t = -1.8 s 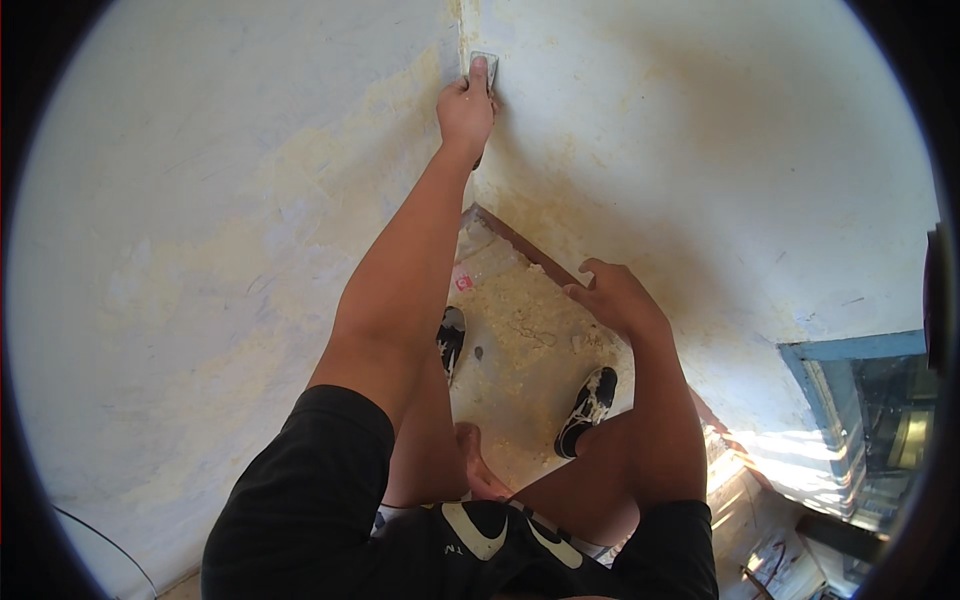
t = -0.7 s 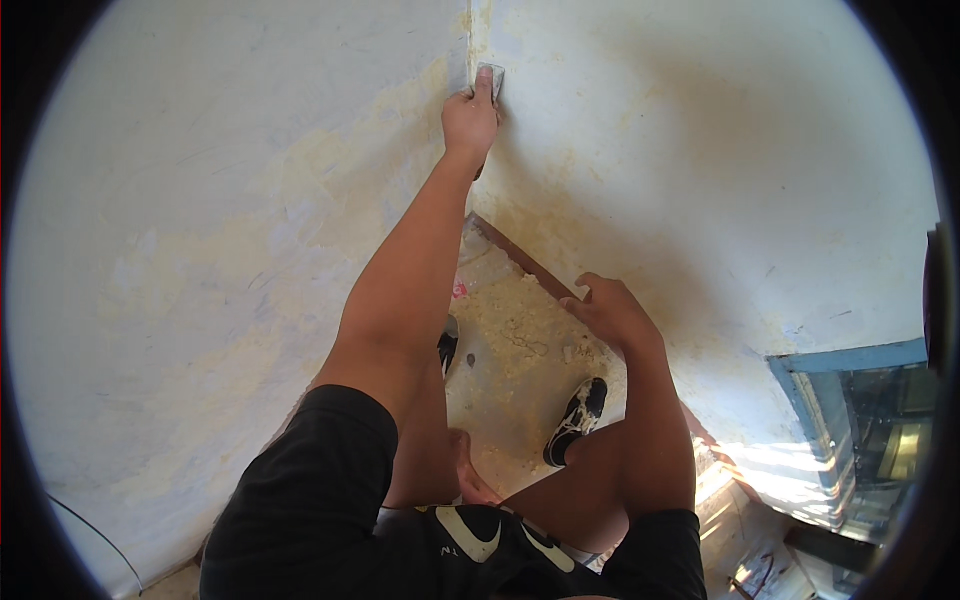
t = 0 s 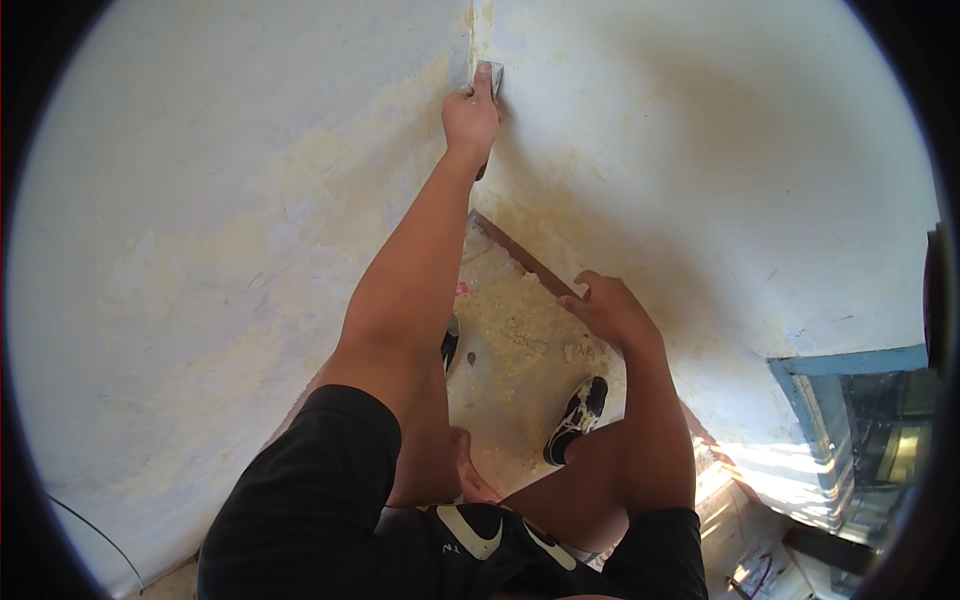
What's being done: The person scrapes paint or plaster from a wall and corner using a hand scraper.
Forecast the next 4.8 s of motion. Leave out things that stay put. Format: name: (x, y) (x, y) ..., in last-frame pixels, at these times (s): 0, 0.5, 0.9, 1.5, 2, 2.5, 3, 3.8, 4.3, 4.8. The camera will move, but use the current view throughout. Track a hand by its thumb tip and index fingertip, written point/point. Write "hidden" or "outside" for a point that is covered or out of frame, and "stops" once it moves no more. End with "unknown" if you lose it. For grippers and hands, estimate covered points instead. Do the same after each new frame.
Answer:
metal scraper with wooden handle: (490, 99) (493, 102) (493, 95) (507, 95) (497, 86) (517, 75) (553, 269) (613, 398) (633, 353) (665, 305)
left hand: (483, 70)/(490, 108) (485, 73)/(495, 118) (486, 66)/(495, 111) (498, 69)/(505, 113) (486, 52)/(500, 94) (511, 55)/(520, 96) (563, 234)/(562, 237) (520, 263)/(507, 248) (522, 311)/(507, 282) (525, 310)/(505, 296)
right hand: (564, 302)/(580, 293) (562, 305)/(577, 290) (561, 304)/(576, 291) (562, 306)/(578, 291) (561, 307)/(577, 288) (557, 307)/(572, 293) (555, 314)/(555, 278) (609, 386)/(613, 364) (621, 374)/(646, 330) (665, 325)/(650, 289)

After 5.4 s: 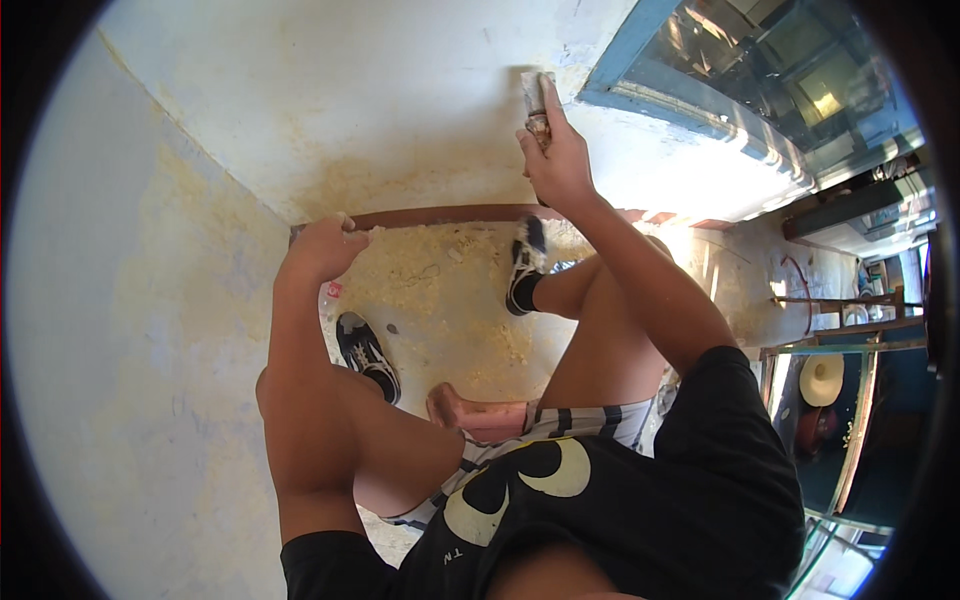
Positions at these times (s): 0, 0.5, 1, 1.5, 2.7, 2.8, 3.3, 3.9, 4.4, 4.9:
metal scraper with wooden handle: (537, 126) (528, 134) (548, 144) (551, 127) (546, 131) (545, 126) (541, 126) (544, 123) stops
left hand: (367, 237)/(345, 228) (379, 231)/(358, 224) (379, 221)/(360, 214) (390, 223)/(369, 216) (393, 229)/(373, 218) (393, 224)/(373, 216) (395, 223)/(375, 213) (384, 225)/(362, 217) (388, 225)/(366, 216) (383, 232)/(362, 222)
right hand: (520, 135)/(540, 82) (536, 100)/(532, 109) (556, 102)/(540, 121) (558, 90)/(543, 113) (559, 84)/(545, 110) (559, 85)/(544, 110) (556, 86)/(540, 112) (562, 80)/(545, 107) stops

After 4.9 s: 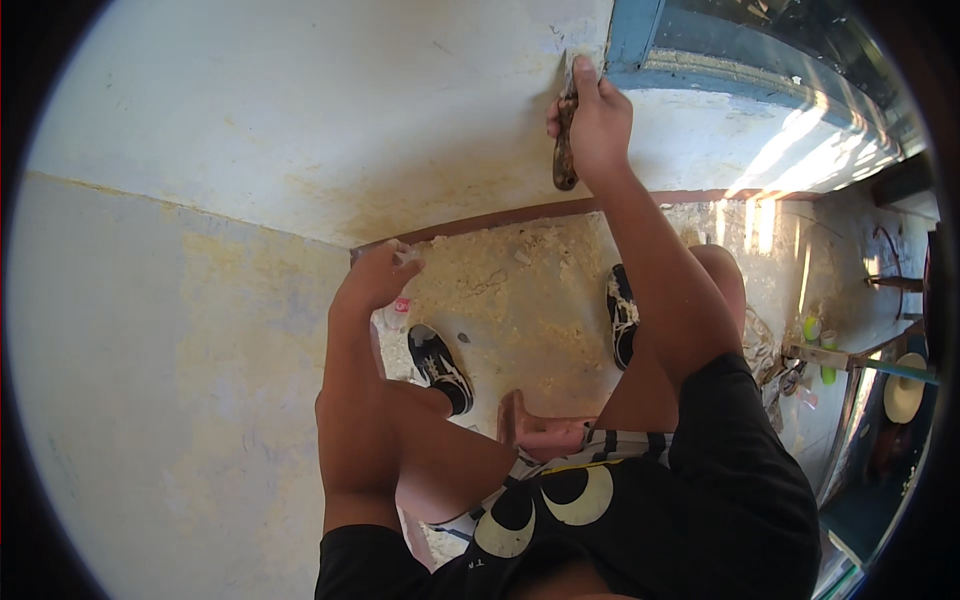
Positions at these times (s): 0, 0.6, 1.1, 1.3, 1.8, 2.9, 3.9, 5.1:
metal scraper with wooden handle: (567, 118) (567, 117) (553, 120) (553, 118) (547, 109) (550, 128) (560, 122) (555, 113)
right hand: (575, 65)/(565, 102) (574, 67)/(565, 104) (555, 69)/(544, 105) (554, 65)/(544, 103) (542, 64)/(538, 101) (549, 70)/(541, 102) (560, 53)/(554, 90) (551, 60)/(545, 99)

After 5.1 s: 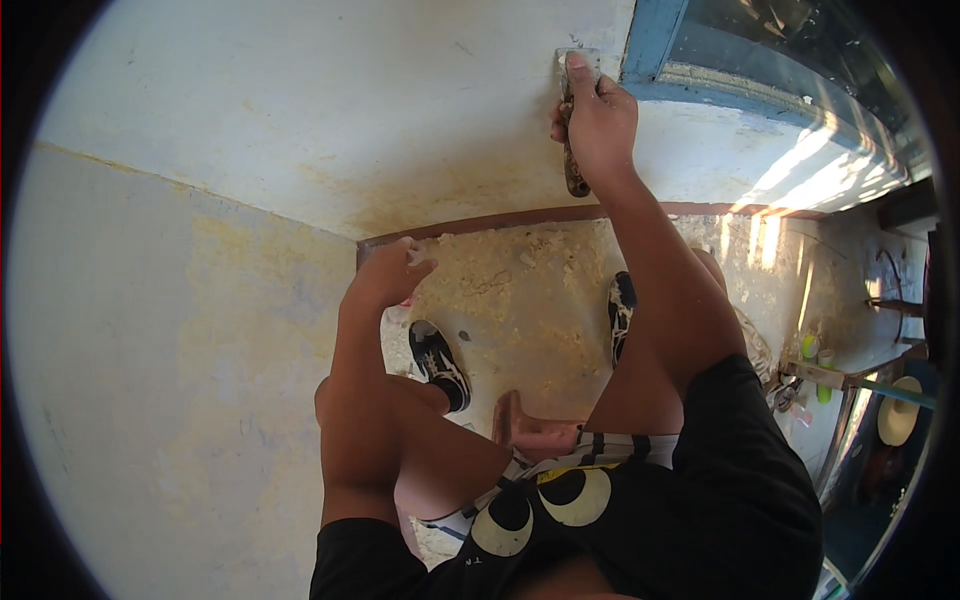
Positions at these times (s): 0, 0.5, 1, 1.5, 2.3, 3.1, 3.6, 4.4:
metal scraper with wooden handle: (570, 120) (565, 190) (592, 262) (596, 290) (524, 355) (649, 212) stops
left hand: (435, 269)/(416, 253) (430, 266)/(413, 251) (438, 276)/(419, 261) (421, 282)/(425, 267) (419, 348)/(424, 339) (475, 238)/(474, 222) (527, 231)/(525, 216) (529, 240)/(526, 224)
right hand: (570, 68)/(562, 106) (574, 145)/(566, 176) (594, 270)/(605, 270) (580, 295)/(585, 296) (523, 378)/(503, 365) (668, 203)/(661, 196) (668, 195)/(660, 192) (663, 200)/(657, 199)

